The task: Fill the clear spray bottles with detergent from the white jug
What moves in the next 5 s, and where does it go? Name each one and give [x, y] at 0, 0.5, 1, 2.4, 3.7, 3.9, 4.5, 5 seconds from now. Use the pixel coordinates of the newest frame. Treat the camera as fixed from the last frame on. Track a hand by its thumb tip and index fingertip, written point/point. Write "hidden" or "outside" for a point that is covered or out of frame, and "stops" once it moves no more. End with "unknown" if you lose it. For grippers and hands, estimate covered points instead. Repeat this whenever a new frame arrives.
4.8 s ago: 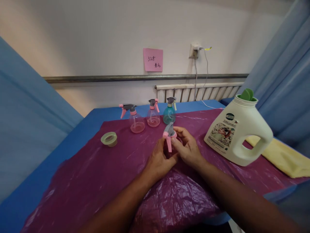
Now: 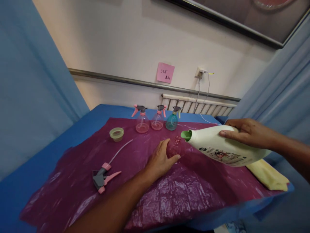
white detergent jug: [224, 145] [225, 144] hidden [228, 141] [227, 138] stops

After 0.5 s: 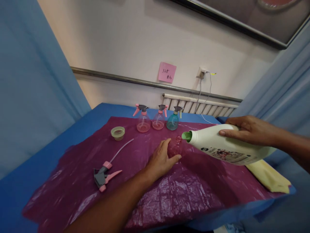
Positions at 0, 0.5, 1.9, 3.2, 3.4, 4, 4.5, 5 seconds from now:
white detergent jug: [227, 144] hidden [230, 141] [229, 139] [229, 139] stops

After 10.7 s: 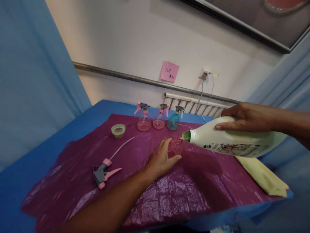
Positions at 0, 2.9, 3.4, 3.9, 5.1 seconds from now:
pink and grey spray head: [101, 173] [101, 173] [96, 176] [180, 92] [184, 133]
left hand: [179, 157]/[173, 139] [179, 163]/[172, 143] [179, 160]/[172, 140] [178, 157]/[172, 139] [179, 157]/[174, 140]
right hand: [215, 128]/[224, 128] [99, 174]/[98, 166] [99, 175]/[102, 173] [174, 106]/[171, 98] [183, 136]/[177, 130]

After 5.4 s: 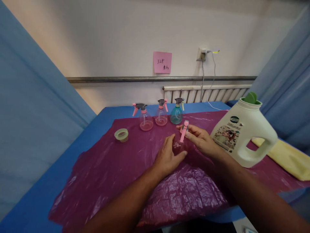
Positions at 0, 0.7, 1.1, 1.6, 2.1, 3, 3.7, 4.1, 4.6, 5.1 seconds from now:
clear pink spray bottle: [181, 144] [179, 144] [178, 144] [180, 143] [180, 143] [179, 143] [177, 145] [177, 145] [179, 143] [188, 127]
pink and grey spray head: [185, 129] [181, 125] [181, 122] [179, 122] [180, 123] [185, 124] [184, 124] [186, 124] [187, 123] [197, 108]
right hand: [184, 134]/[178, 128] [177, 135]/[184, 131] [176, 133]/[184, 128] [180, 128]/[178, 127] [183, 133]/[178, 130] [178, 134]/[186, 132] [173, 132]/[178, 128] [178, 134]/[181, 133] [181, 134]/[179, 129] [188, 113]/[189, 113]

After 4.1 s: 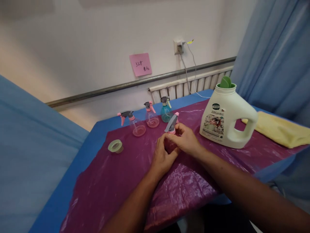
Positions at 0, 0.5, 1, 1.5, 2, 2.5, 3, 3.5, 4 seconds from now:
clear pink spray bottle: [170, 144] [171, 143] [178, 125] [179, 117] stops
pink and grey spray head: [171, 124] [171, 123] [181, 105] [180, 101] stops
left hand: [179, 148]/[171, 134] [178, 148]/[169, 133] [168, 145]/[156, 130] [161, 144]/[147, 129] [155, 143]/[137, 126] [158, 143]/[142, 127] [160, 144]/[157, 137] [166, 146]/[163, 154] [169, 151]/[166, 155]
right hand: [167, 135]/[170, 133] [169, 135]/[167, 130] [174, 111]/[175, 110] [177, 117]/[182, 109] [168, 134]/[168, 117] [167, 137]/[164, 119] [167, 135]/[164, 122] [210, 106]/[207, 95] [246, 116]/[240, 121]

